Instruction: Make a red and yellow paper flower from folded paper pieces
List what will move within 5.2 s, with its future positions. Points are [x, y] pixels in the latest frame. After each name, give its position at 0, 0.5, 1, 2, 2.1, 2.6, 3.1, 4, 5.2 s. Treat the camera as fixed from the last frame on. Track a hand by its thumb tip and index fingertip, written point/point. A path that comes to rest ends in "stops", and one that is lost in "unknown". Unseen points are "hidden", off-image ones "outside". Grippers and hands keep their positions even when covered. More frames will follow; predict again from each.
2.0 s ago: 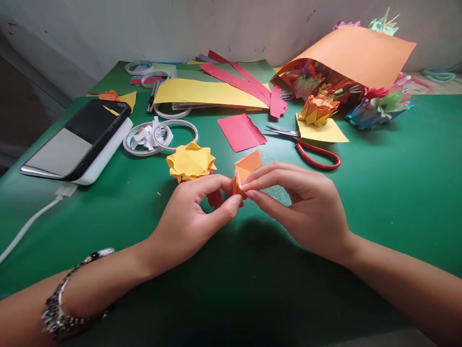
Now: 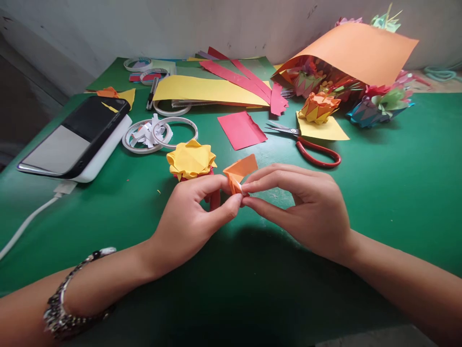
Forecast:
orange paper strip: [238, 173] [235, 168] [236, 171] [276, 191] [280, 192] [255, 208] [250, 215] [270, 211] [223, 231]
left hand: [242, 194]/[239, 205] [242, 195]/[244, 201] [241, 194]/[241, 209] [243, 200]/[242, 220] [244, 201]/[253, 207] [235, 204]/[239, 206] [218, 184]/[231, 196] [242, 182]/[249, 181] [282, 217]/[266, 213]
right hand: [243, 199]/[244, 200] [248, 195]/[248, 201] [250, 191]/[249, 203] [277, 138]/[281, 144] [277, 136]/[281, 142] [230, 117]/[230, 125] unknown

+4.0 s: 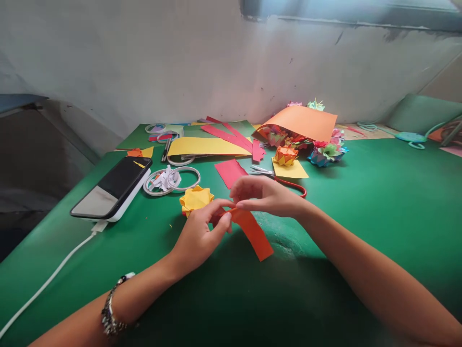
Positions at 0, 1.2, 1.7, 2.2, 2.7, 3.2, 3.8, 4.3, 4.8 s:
orange paper strip: [251, 231] [221, 246] [223, 243] [251, 201] [244, 190] [251, 185] [244, 218] stops
yellow and red paper flower: [196, 201] [196, 201] [196, 201] [196, 201] [196, 201] [195, 199] [192, 200] [185, 196] [185, 196]
left hand: [233, 213]/[238, 212] [255, 233]/[249, 234] [253, 235]/[256, 232] [248, 220]/[254, 216] [247, 229]/[244, 204] [239, 226]/[239, 190] [244, 220]/[250, 202] [233, 212]/[244, 198] [232, 212]/[244, 200]
right hand: [235, 204]/[232, 200] [255, 216]/[250, 220] [266, 223]/[259, 227] [275, 198]/[280, 200] [273, 192]/[276, 196] [272, 193]/[270, 198] [260, 220]/[259, 228] [266, 223]/[268, 233] [266, 225]/[265, 232]

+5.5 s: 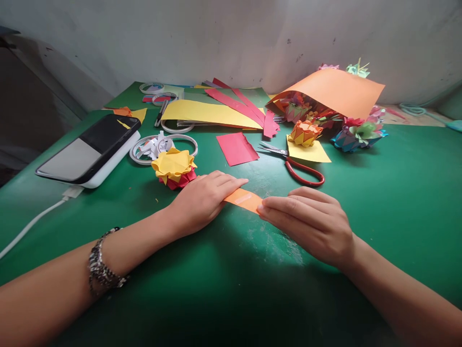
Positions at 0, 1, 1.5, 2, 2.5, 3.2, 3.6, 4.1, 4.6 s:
orange paper strip: [243, 199] [247, 203] [253, 203] [255, 205] [252, 204] [248, 204] [248, 203] [244, 207] [249, 204]
left hand: [230, 194]/[246, 183] [249, 203]/[254, 192] [246, 200]/[254, 192] [245, 200]/[253, 193] [244, 199]/[250, 192] [246, 201]/[251, 193] [246, 204]/[255, 188] [256, 216]/[254, 198] [252, 204]/[245, 213]
right hand: [267, 212]/[263, 218] [266, 209]/[258, 209] [268, 206]/[273, 221] [270, 209]/[278, 229] [271, 212]/[267, 221] [266, 209]/[263, 215] [261, 211]/[260, 208] [260, 212]/[259, 207] [263, 211]/[260, 212]

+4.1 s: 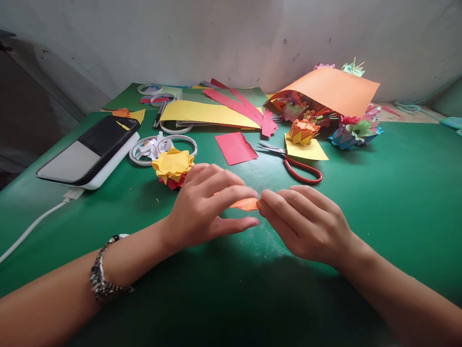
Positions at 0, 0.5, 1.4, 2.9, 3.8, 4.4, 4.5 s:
orange paper strip: [244, 204] [250, 201] [233, 192] [238, 199] [241, 202] [226, 188] [230, 190]
left hand: [257, 213]/[254, 195] [252, 201]/[246, 210] [247, 205]/[251, 213] [245, 208]/[249, 212] [247, 207]/[257, 205] [244, 205]/[246, 209] [242, 205]/[244, 209]
right hand: [260, 209]/[260, 205] [263, 208]/[261, 209] [262, 211]/[263, 218] [262, 214]/[263, 220] [267, 211]/[267, 218] [261, 210]/[264, 215] [262, 210]/[265, 214]

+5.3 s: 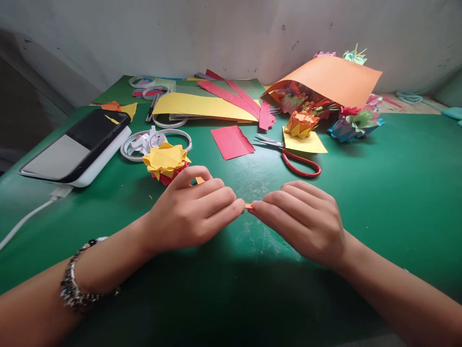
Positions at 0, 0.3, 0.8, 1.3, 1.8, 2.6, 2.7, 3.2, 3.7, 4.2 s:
orange paper strip: [247, 205] [239, 199] [246, 205] [248, 202] [221, 197] [227, 132] [211, 156] [269, 163] [289, 149] [298, 153]
left hand: [238, 203]/[241, 206] [237, 201]/[241, 205] [237, 198]/[239, 204] [243, 201]/[238, 204] [251, 206]/[254, 181] [248, 177]/[241, 179] [249, 173]/[237, 187] [259, 189]/[255, 212] [263, 194]/[261, 204] [260, 197]/[252, 210]
right hand: [255, 208]/[258, 214] [254, 206]/[258, 212] [251, 211]/[259, 214] [251, 204]/[252, 205] [256, 190]/[258, 200] [249, 173]/[246, 191] [240, 181]/[238, 202] [254, 171]/[251, 193] [261, 160]/[263, 191] [261, 166]/[269, 200]

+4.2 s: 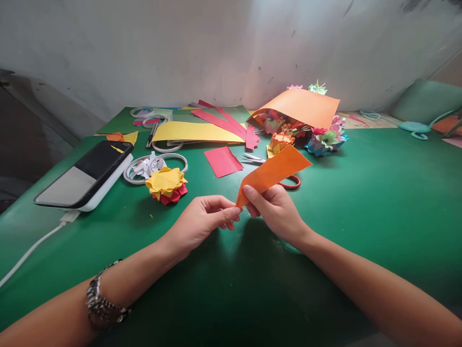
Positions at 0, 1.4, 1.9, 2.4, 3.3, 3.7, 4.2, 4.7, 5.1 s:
orange paper strip: [271, 173] [246, 152] [228, 142] [214, 135] [182, 101] [191, 126] [188, 111] [207, 123] [202, 119]
red-handled scissors: [278, 173] [278, 173] [271, 167] [275, 173] hidden hidden hidden hidden hidden
left hand: [246, 210]/[240, 221] [233, 192]/[232, 194] [227, 187]/[227, 189] [224, 185]/[225, 185] [207, 161]/[201, 164] [212, 161]/[201, 159] [219, 165]/[211, 170] [222, 169]/[212, 169] [223, 169]/[217, 172]
right hand: [244, 185]/[253, 212] [275, 179]/[279, 177] [278, 176]/[274, 168] [281, 178]/[282, 174] [224, 204]/[242, 199] [222, 213]/[237, 206] [230, 218]/[236, 207] [228, 218]/[237, 210] [230, 220]/[236, 211]

